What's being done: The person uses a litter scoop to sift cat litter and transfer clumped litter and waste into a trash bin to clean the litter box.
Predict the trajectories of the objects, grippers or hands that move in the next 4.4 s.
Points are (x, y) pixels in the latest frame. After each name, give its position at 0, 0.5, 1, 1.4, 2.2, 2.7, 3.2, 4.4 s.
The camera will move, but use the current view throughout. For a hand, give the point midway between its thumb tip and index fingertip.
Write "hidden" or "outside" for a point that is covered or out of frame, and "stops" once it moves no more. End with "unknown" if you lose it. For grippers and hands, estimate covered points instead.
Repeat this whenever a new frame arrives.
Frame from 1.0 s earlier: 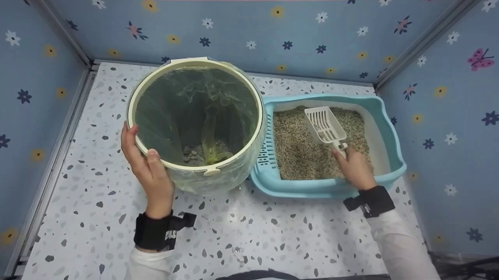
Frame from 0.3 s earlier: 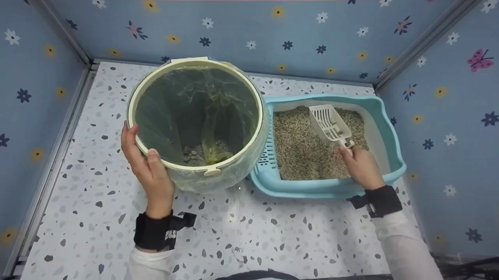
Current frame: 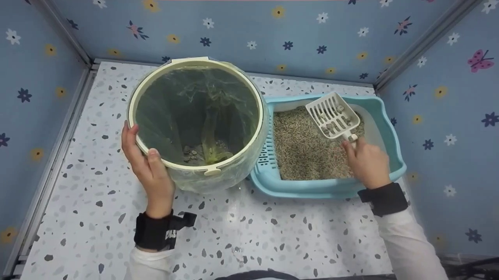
white slotted litter scoop: (334, 118) (317, 99) (262, 81) (232, 95) (255, 86) (311, 82) (317, 114) hidden
right hand: (344, 143) (336, 128) (298, 105) (272, 97) (302, 89) (341, 100) (337, 129) unknown

